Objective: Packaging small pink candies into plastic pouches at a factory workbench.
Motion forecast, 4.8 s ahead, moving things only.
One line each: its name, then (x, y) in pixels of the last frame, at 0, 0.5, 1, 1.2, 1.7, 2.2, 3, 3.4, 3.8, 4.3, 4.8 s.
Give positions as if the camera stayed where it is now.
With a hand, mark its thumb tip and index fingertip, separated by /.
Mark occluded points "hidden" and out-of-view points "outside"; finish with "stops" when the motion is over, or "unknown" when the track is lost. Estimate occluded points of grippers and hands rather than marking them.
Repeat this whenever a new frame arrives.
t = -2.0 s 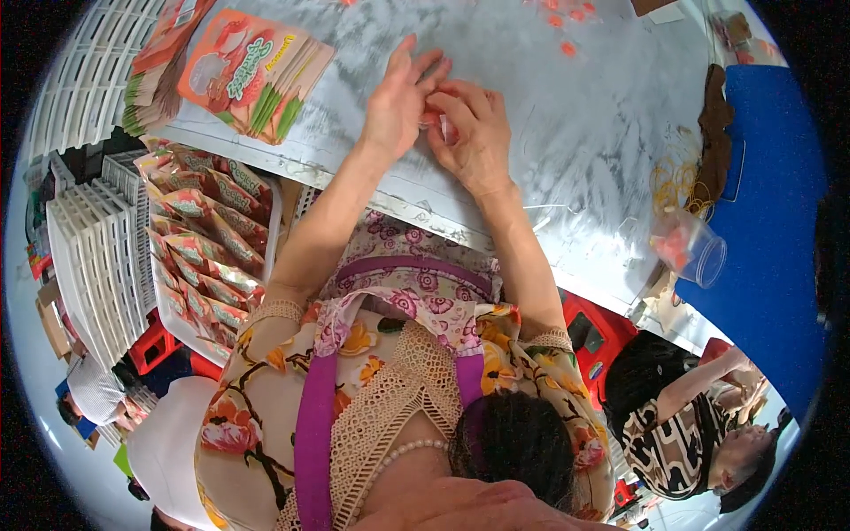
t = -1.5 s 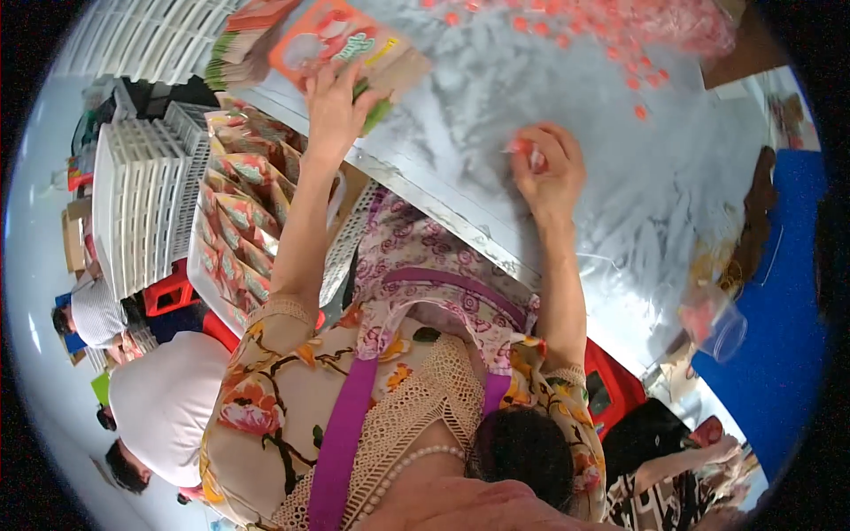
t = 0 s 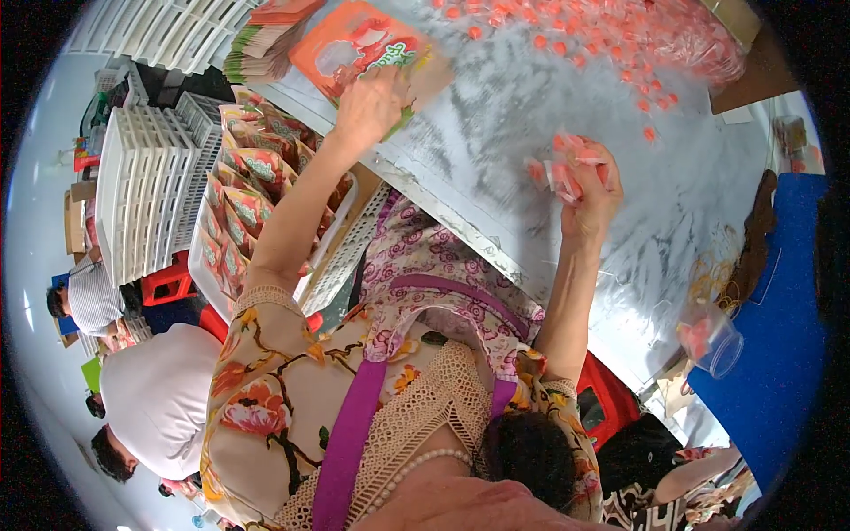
orange printed candy pouch: (372, 56) (438, 85) (433, 96) (426, 100) (428, 101) (444, 103) (464, 80) (473, 80) (469, 79) (465, 80) (462, 90)
handful of wrapped pink candies: (563, 167) (543, 152) (497, 138) (492, 133) (488, 128) (509, 124) (503, 147) (503, 141) (511, 130) (519, 116) (550, 98)
left hand: (387, 93)/(393, 74) (477, 135)/(476, 129) (487, 127)/(491, 126) (475, 126)/(477, 123) (461, 121)/(462, 120) (484, 127)/(487, 123) (501, 127)/(503, 122) (487, 115)/(488, 111) (506, 116)/(508, 112) (502, 91)/(501, 87) (527, 79)/(526, 76)
right hand: (577, 157)/(583, 141) (544, 144)/(552, 128) (506, 115)/(510, 113) (503, 116)/(509, 114) (489, 129)/(493, 121) (505, 119)/(507, 118) (500, 122)/(496, 115) (511, 122)/(509, 106) (508, 91)/(499, 77) (536, 80)/(518, 91) (628, 56)/(613, 46)

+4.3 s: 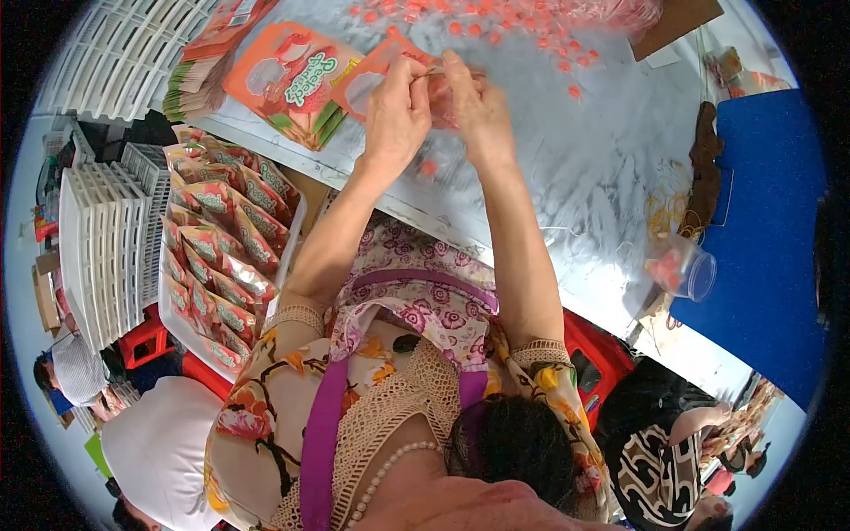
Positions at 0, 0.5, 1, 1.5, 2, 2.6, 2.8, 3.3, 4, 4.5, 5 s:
orange printed candy pouch: (385, 74) (385, 83) (449, 39) (466, 81) (464, 55) (404, 60) (398, 57) (415, 79) (381, 137) (272, 177) (222, 175)
handful of wrapped pink candies: (442, 98) (467, 74) (455, 41) (464, 84) hidden hidden hidden hidden hidden hidden hidden
left hand: (422, 79)/(421, 75) (443, 62)/(442, 60) (418, 37)/(425, 38) (443, 63)/(438, 63) (432, 59)/(431, 58) (356, 48)/(347, 35) (349, 53)/(354, 38) (357, 55)/(360, 47) (380, 118)/(378, 103) (258, 171)/(258, 157) (219, 226)/(221, 212)
right hand: (451, 61)/(438, 76) (532, 19)/(518, 14) (448, 154)/(466, 122) (538, 87)/(534, 58) (498, 96)/(500, 60) (465, 82)/(465, 74) (458, 82)/(458, 73) (493, 80)/(495, 82) (403, 93)/(410, 77) (279, 151)/(280, 135) (240, 148)/(239, 138)

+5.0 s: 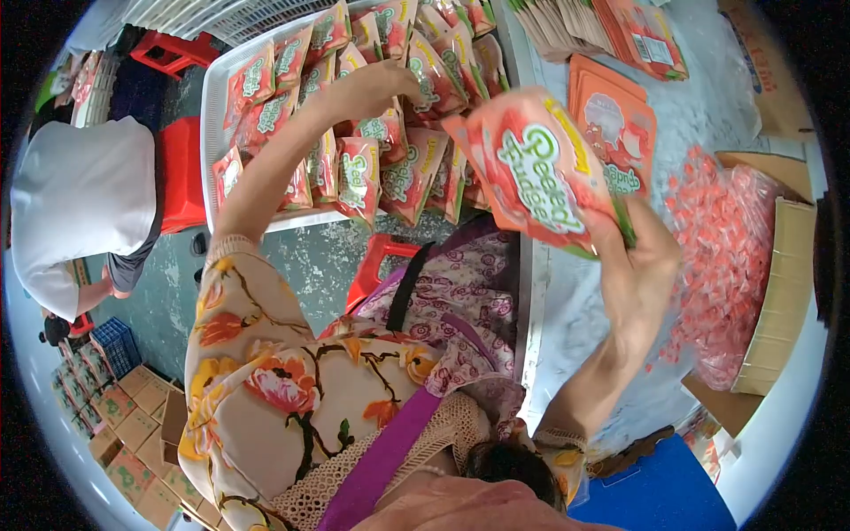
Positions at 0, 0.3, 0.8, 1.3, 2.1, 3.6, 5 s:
orange printed candy pouch: (539, 170) (467, 92) (407, 77) (472, 84) hidden hidden hidden
handful of wrapped pink candies: hidden hidden hidden hidden (619, 348) (582, 378) (587, 368)
left hand: (397, 105)/(415, 100) (375, 98)/(381, 96) (336, 100)/(351, 98) (417, 100)/(440, 93) (600, 271)/(629, 267) (634, 284)/(640, 280) (619, 320)/(634, 313)
right hand: (594, 214)/(601, 204) (509, 106)/(509, 100) (422, 81)/(431, 90) (488, 140)/(502, 113) (645, 358)/(644, 346) (640, 336)/(651, 322) (614, 369)/(620, 351)

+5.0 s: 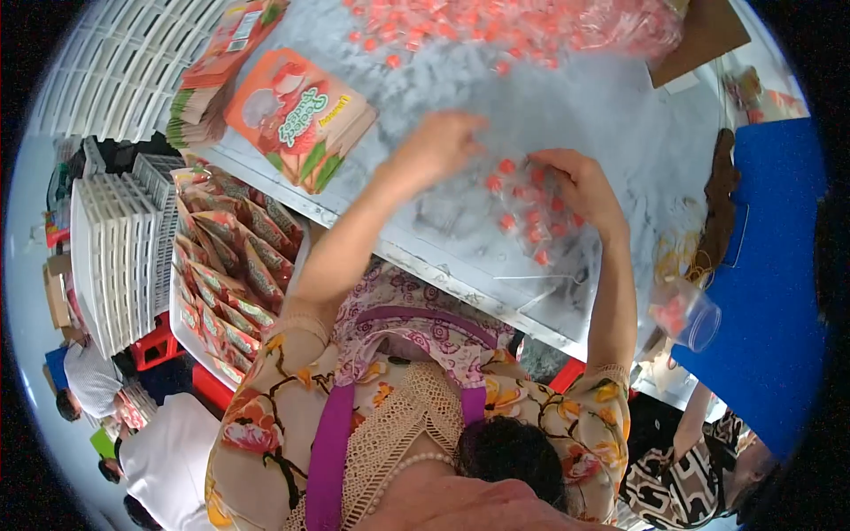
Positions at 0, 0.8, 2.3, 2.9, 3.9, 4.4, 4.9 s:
handful of wrapped pink candies: (534, 207) (516, 195) (508, 199) (469, 171) (518, 175) (497, 161) (462, 163)
left hand: (475, 147)/(484, 122) (385, 67)/(399, 44) (510, 178)/(513, 148) (464, 126)/(467, 108) (316, 151)/(315, 144) (306, 130)/(301, 137) (320, 157)/(321, 145)
right hand: (557, 174)/(536, 156) (489, 97)/(471, 78) (478, 233)/(533, 156) (472, 183)/(472, 160) (518, 180)/(517, 157) (494, 166)/(488, 143) (460, 172)/(452, 146)

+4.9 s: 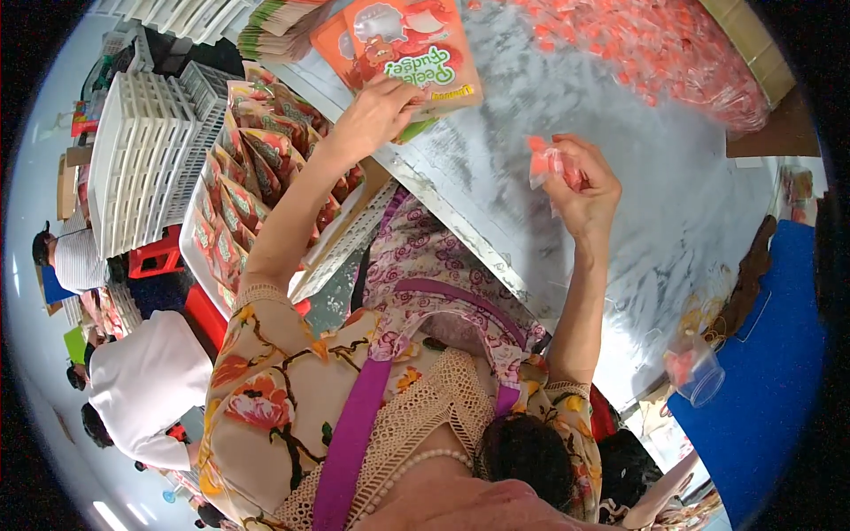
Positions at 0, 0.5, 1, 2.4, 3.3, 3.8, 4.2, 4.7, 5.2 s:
orange printed candy pouch: (412, 53) (399, 49) (461, 63) (523, 107) (540, 111) (542, 106) (544, 122) (525, 109) (589, 138)
handful of wrapped pink candies: (552, 163) (523, 167) (501, 154) (558, 182) (561, 193) (566, 197) (571, 179) (576, 157) (591, 152)
left hand: (412, 108)/(419, 96) (405, 92)/(428, 71) (470, 114)/(483, 98) (552, 171)/(579, 163) (570, 176)/(593, 166) (580, 167)/(601, 152) (584, 169)/(601, 150) (583, 136)/(604, 110) (575, 121)/(596, 104)
right hand: (551, 172)/(554, 145) (520, 172)/(522, 148) (498, 152)/(502, 133) (568, 165)/(557, 162) (576, 173)/(569, 158) (581, 163)/(577, 159) (579, 155)/(570, 158) (599, 157)/(592, 155) (687, 148)/(679, 122)

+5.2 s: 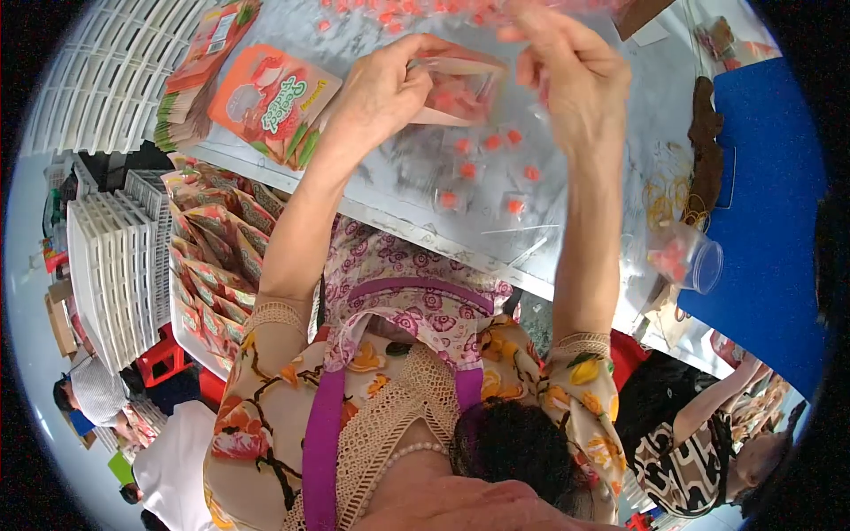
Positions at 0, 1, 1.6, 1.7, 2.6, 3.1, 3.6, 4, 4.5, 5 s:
orange printed candy pouch: (449, 85) (431, 89) (373, 50) (364, 49) (460, 123) (451, 101) (472, 134) (464, 124) (461, 111) (463, 106)
handful of wrapped pink candies: (454, 96) (444, 69) (381, 40) (365, 41) (484, 125) (468, 110) (480, 137) (474, 113) (468, 86) hidden
left hand: (421, 77)/(440, 52) (416, 63)/(434, 42) (351, 17)/(373, 20) (333, 23)/(353, 21) (448, 92)/(466, 84) (425, 67)/(446, 49) (449, 103)/(469, 85) (448, 89)/(470, 68) (411, 65)/(420, 42) (393, 83)/(411, 86)
right hand: (521, 34)/(507, 19) (460, 118)/(450, 85) (485, 142)/(524, 38) (451, 195)/(474, 116) (535, 57)/(540, 49) (546, 139)/(558, 114) (565, 145)/(568, 135) (505, 135)/(509, 115) (519, 138)/(537, 133) (551, 117)/(556, 116)

